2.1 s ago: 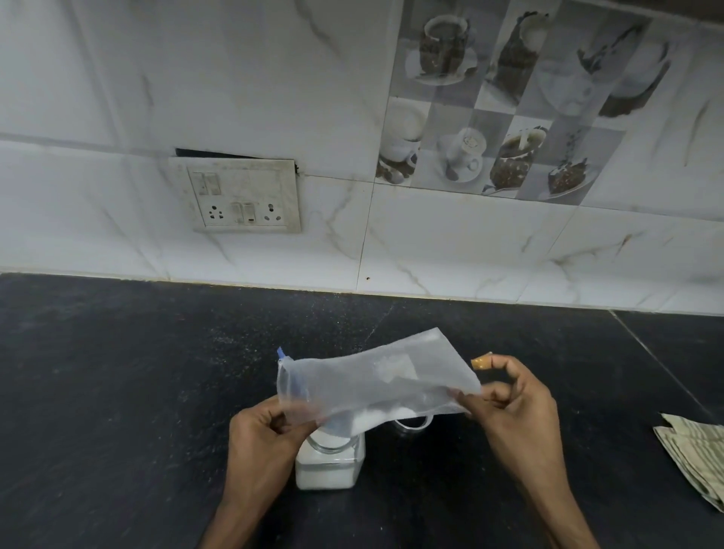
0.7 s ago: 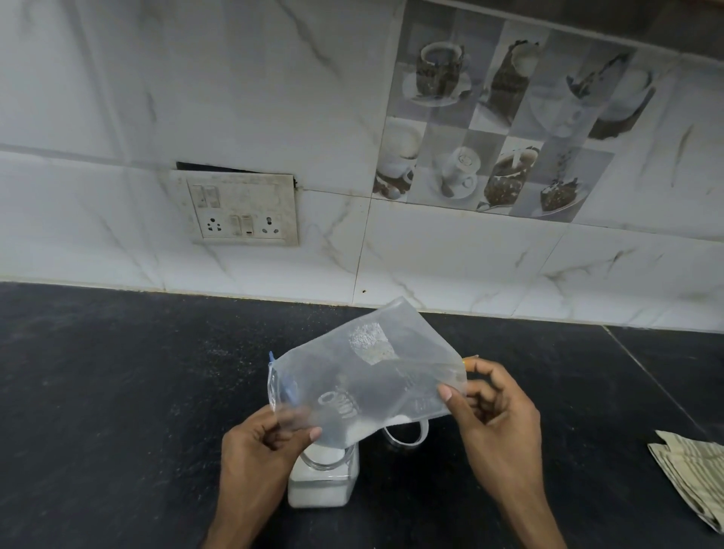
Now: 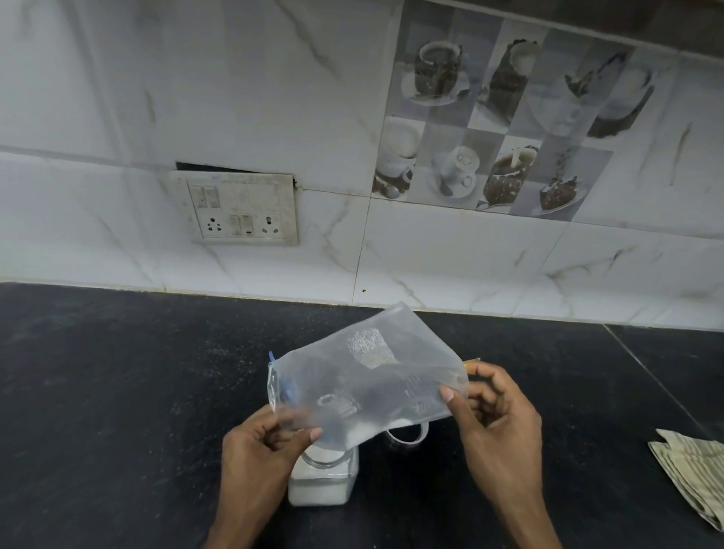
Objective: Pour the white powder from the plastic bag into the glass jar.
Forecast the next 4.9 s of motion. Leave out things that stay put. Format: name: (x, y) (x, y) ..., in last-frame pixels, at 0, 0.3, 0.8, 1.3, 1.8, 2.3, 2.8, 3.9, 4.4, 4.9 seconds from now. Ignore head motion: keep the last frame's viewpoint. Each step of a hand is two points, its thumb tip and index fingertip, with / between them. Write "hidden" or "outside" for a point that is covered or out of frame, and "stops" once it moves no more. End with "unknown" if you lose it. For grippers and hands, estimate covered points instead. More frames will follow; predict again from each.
right hand: (440, 391)/(452, 369) (442, 387)/(456, 365) (440, 388)/(454, 364) (440, 387)/(453, 366) (438, 387)/(452, 367) (434, 388)/(446, 368) (439, 386)/(451, 368) (424, 403)/(452, 355) (433, 409)/(460, 368) (432, 405)/(454, 378)

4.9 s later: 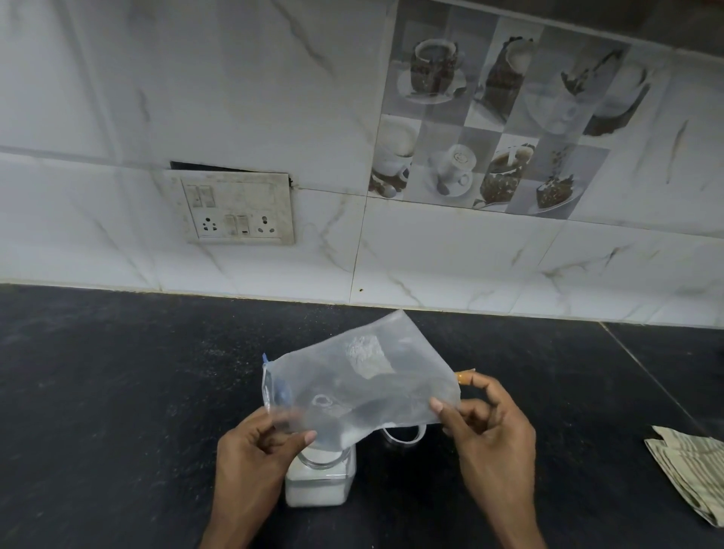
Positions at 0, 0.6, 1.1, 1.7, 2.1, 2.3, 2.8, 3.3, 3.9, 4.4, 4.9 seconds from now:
clear plastic bag with blue zip: (362, 381) (362, 382) (361, 381) (361, 383) (362, 385) (362, 384) (359, 380) (358, 383) (358, 380) (353, 378) (345, 373)
left hand: (317, 441)/(314, 423) (317, 440)/(314, 421) (315, 442)/(312, 424) (315, 443)/(309, 422) (316, 442)/(309, 421) (316, 443)/(309, 420) (316, 443)/(306, 422) (317, 442)/(311, 425) (315, 439)/(310, 412) (311, 442)/(301, 419) (309, 436)/(295, 411)
right hand: (430, 405)/(451, 378) (427, 402)/(454, 378) (427, 412)/(455, 363) (430, 405)/(454, 367) (431, 407)/(455, 370) (430, 406)/(453, 369) (427, 402)/(451, 366) (428, 403)/(454, 366) (426, 397)/(452, 361) (426, 395)/(450, 359) (418, 388)/(439, 355)

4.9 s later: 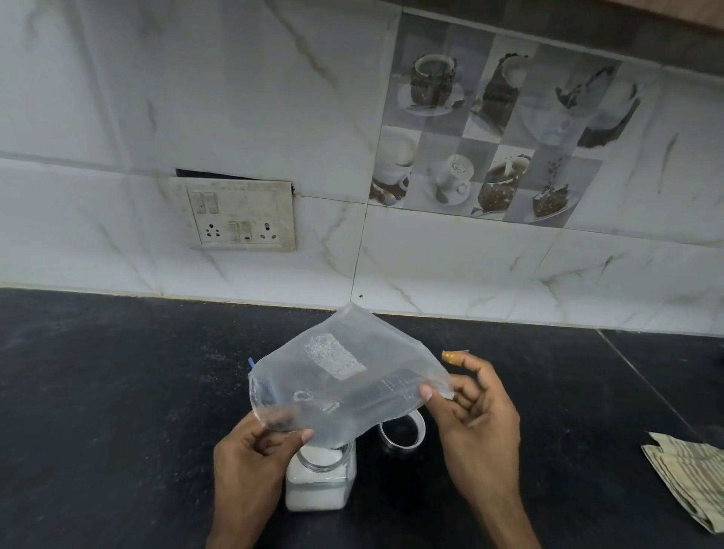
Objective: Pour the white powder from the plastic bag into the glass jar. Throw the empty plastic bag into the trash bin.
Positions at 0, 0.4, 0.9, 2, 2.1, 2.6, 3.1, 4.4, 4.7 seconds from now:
clear plastic bag with blue zip: (346, 376) (339, 371) (340, 369) (361, 353) (370, 350) (363, 331) (350, 318) (320, 325) (322, 344)
left hand: (311, 438)/(297, 413) (310, 437)/(295, 416) (312, 438)/(297, 415) (301, 407)/(300, 382) (293, 385)/(296, 363) (317, 312)/(324, 296) (303, 340)/(250, 270) (280, 318)/(279, 316) (271, 317)/(273, 315)
right hand: (418, 391)/(438, 358) (410, 383)/(433, 351) (415, 377)/(435, 348) (437, 379)/(452, 359) (436, 382)/(451, 357) (405, 383)/(464, 314) (392, 333)/(386, 325) (375, 338)/(374, 317) (370, 341)/(375, 315)

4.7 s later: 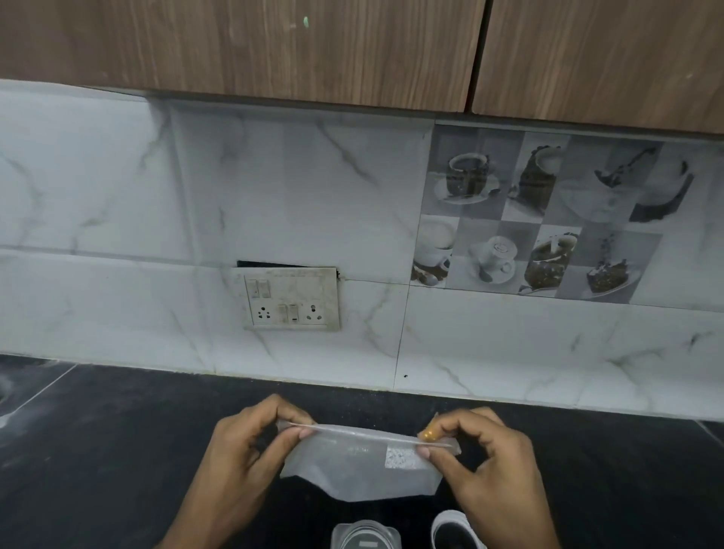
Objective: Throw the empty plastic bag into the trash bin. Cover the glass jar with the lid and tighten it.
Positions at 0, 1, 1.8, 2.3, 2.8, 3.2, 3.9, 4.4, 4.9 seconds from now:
clear plastic bag with blue zip: (364, 458) (372, 427) (317, 462) outside outside outside outside outside hidden
left hand: (313, 429)/(315, 425) (344, 431)/(346, 410) (293, 468)/(295, 465) outside outside outside outside outside outside
right hand: (415, 451)/(420, 425) (396, 434)/(388, 412) (369, 466)/(365, 453) outside outside outside outside outside outside

